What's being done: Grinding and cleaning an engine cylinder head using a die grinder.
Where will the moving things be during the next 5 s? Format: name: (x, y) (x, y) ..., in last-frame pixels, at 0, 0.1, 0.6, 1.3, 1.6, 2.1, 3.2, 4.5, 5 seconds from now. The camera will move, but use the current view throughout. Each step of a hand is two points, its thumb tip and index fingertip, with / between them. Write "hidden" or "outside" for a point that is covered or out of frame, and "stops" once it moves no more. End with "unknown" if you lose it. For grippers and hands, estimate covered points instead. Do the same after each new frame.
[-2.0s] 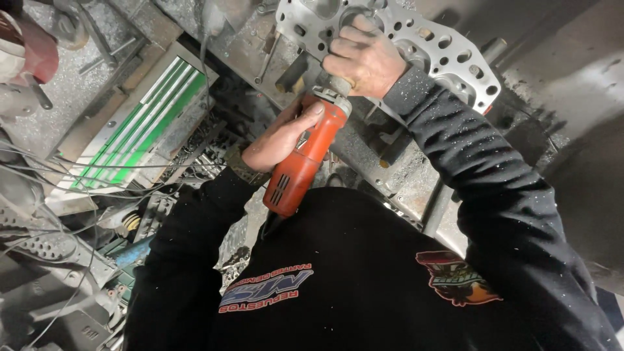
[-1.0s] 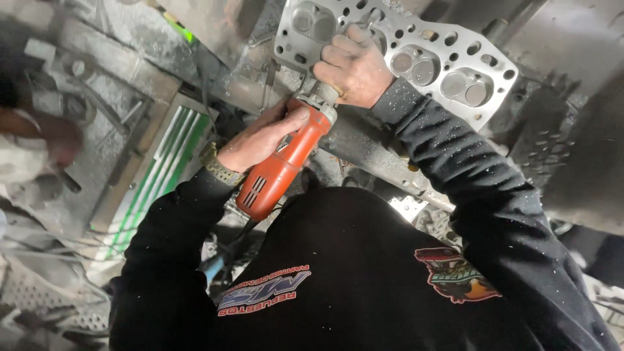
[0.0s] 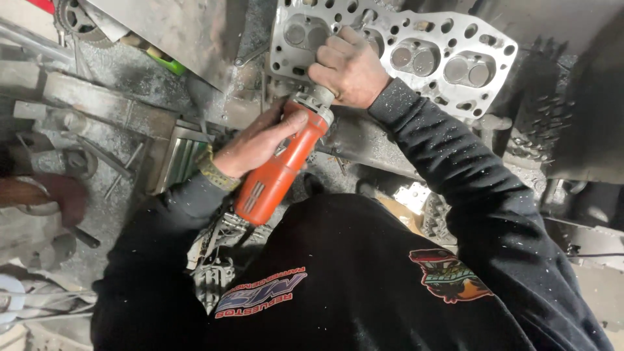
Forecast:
orange die grinder: (295, 144) (301, 146) (328, 151) (311, 148) (306, 144) (296, 141) (297, 112) (298, 70) (296, 76)
left hand: (299, 120)/(307, 119) (305, 121)/(316, 124) (319, 131)/(329, 126) (309, 124)/(321, 121) (311, 119)/(321, 118) (310, 121)/(312, 109) (316, 97)/(318, 90) (335, 78)/(326, 59) (331, 80)/(336, 62)
right hand: (323, 90)/(324, 76) (326, 96)/(324, 79) (336, 99)/(320, 86) (328, 97)/(321, 82) (330, 95)/(328, 78) (322, 89)/(330, 78) (344, 71)/(353, 62) (361, 45)/(364, 34) (356, 51)/(366, 49)

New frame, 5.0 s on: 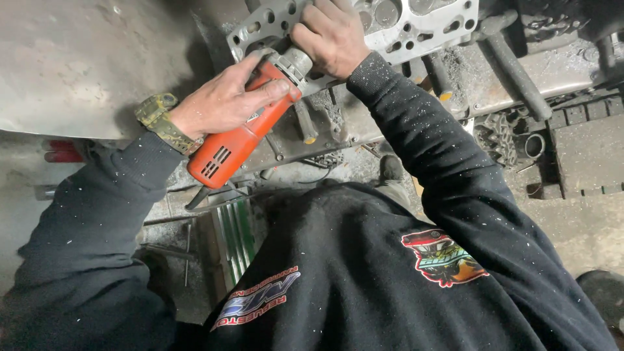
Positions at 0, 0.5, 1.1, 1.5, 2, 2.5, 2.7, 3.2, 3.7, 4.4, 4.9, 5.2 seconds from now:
orange die grinder: (263, 103) (268, 104) (273, 108) (275, 113) (277, 117) (280, 126) (279, 122) (280, 126) (280, 125) (283, 126) (299, 156) (302, 160)
left hand: (283, 89)/(286, 70) (287, 91)/(287, 77) (297, 97)/(274, 55) (295, 103)/(272, 61) (301, 103)/(287, 74) (297, 109)/(282, 71) (297, 109)/(287, 79) (296, 113)/(285, 87) (297, 111)/(287, 85) (298, 113)/(294, 88) (301, 140)/(296, 117) (301, 140)/(304, 125)
right hand: (304, 46)/(310, 39) (307, 47)/(315, 41) (308, 46)/(315, 39) (307, 54)/(307, 44) (307, 54)/(311, 45) (306, 60)/(312, 52) (304, 58)/(310, 49) (301, 64)/(307, 53) (301, 63)/(308, 53) (303, 64)/(310, 56) (306, 93)/(305, 85) (309, 97)/(307, 85)

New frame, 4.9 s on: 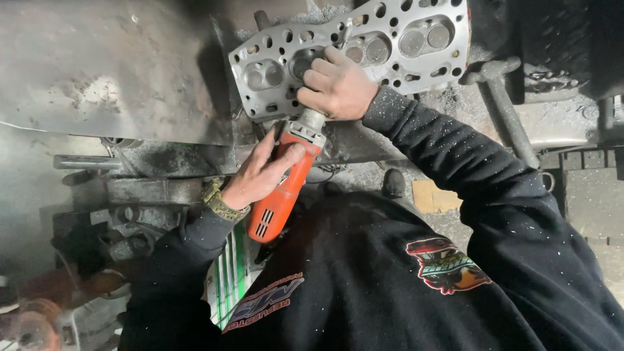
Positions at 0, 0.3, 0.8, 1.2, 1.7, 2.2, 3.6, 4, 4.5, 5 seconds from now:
orange die grinder: (295, 163) (298, 167) (313, 170) (324, 171) (325, 173) (324, 175) (291, 173) (313, 160) (343, 141) (360, 143)
left hand: (300, 148)/(299, 124) (300, 148)/(306, 134) (314, 153)/(317, 143) (320, 153)/(327, 148) (321, 156)/(328, 147) (320, 158)/(329, 155) (293, 155)/(302, 139) (312, 138)/(322, 129) (342, 120)/(349, 111) (358, 121)/(362, 108)
right hand: (312, 103)/(313, 96) (315, 107)/(314, 96) (328, 116)/(327, 100) (332, 115)/(328, 100) (334, 117)/(325, 103) (332, 121)/(323, 106) (310, 115)/(313, 105) (333, 99)/(332, 89) (358, 84)/(357, 68) (374, 83)/(365, 69)

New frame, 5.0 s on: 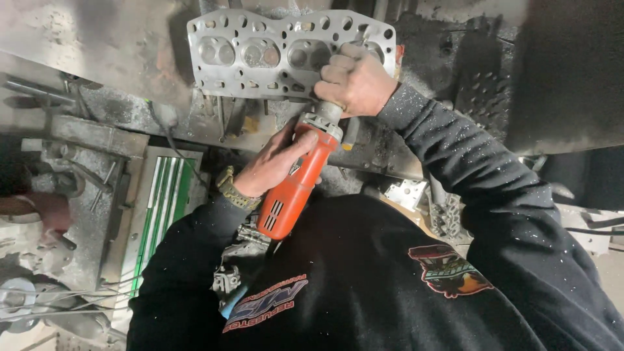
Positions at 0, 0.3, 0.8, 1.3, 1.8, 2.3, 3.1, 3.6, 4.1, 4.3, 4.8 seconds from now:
orange die grinder: (307, 156) (309, 155) (307, 160) (305, 157) (306, 162) (405, 142) (462, 141) (487, 120) (479, 110) (474, 110) (477, 122)
left hand: (310, 136)/(318, 124) (311, 136)/(315, 116) (305, 140)/(314, 134) (302, 139)/(312, 136) (306, 144)/(310, 127) (401, 136)/(384, 100) (440, 91)/(436, 85) (435, 79)/(446, 67) (433, 75)/(434, 61) (432, 76)/(432, 63) (436, 80)/(442, 70)
right hand: (335, 105)/(331, 90) (332, 103)/(328, 91) (332, 113)/(319, 95) (332, 109)/(318, 92) (331, 109)/(319, 94) (410, 138)/(433, 97) (463, 136)/(465, 97) (485, 117)/(486, 75) (477, 107)/(474, 65) (475, 110)/(475, 66) (477, 122)/(485, 81)

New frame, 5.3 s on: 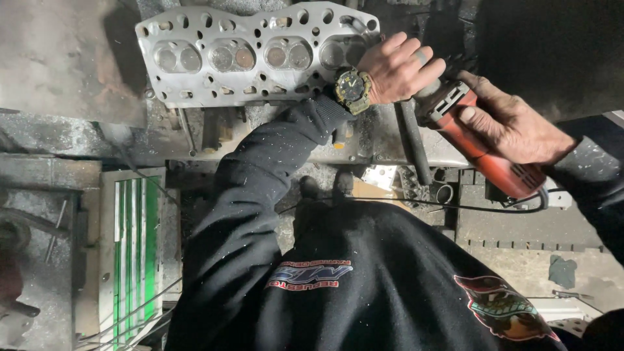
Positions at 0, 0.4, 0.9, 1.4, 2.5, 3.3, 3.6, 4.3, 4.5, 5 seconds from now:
orange die grinder: (464, 122) (456, 139) (456, 141) (454, 139) (453, 141) (449, 141) (447, 146) (442, 145) (449, 141) (449, 145)
left hand: (431, 66)/(429, 64) (438, 82)/(436, 79) (439, 83)/(436, 78) (436, 77)/(433, 76) (432, 83)/(430, 80) (432, 81)/(426, 81) (429, 84)/(425, 82) (425, 86)/(421, 83) (425, 80)/(429, 75) (428, 86)/(424, 84)
right hand: (467, 121)/(464, 75) (458, 135)/(462, 93) (457, 133)/(462, 91) (455, 131)/(460, 89) (453, 135)/(456, 92) (449, 138)/(456, 95) (447, 140)/(454, 98) (441, 142)/(447, 98) (448, 138)/(454, 92) (447, 143)/(455, 99)

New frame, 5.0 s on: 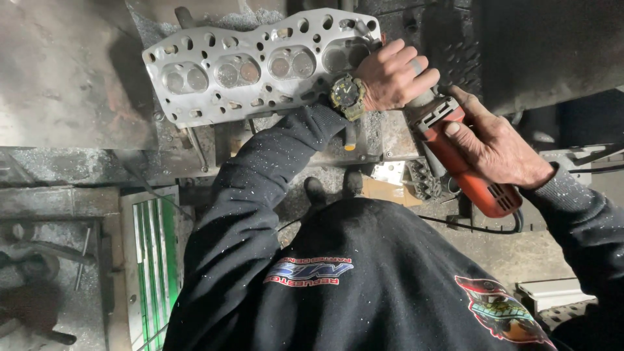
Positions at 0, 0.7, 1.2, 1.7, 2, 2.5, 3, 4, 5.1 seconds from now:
orange die grinder: (453, 135) (458, 127) (453, 131) (452, 131) (451, 132) (449, 135) (453, 137) (431, 136) (442, 179)
left hand: (425, 77)/(420, 76) (421, 72)/(427, 67) (421, 72)/(423, 70) (417, 72)/(423, 68) (418, 71)/(417, 72) (417, 75)/(418, 73) (421, 77)/(421, 75) (399, 77)/(399, 75) (448, 114)/(427, 111)
right hand: (450, 133)/(454, 86) (455, 126)/(458, 78) (450, 129)/(452, 83) (448, 129)/(450, 82) (447, 130)/(449, 82) (446, 132)/(449, 85) (449, 136)/(453, 87) (427, 132)/(431, 85) (443, 174)/(453, 134)

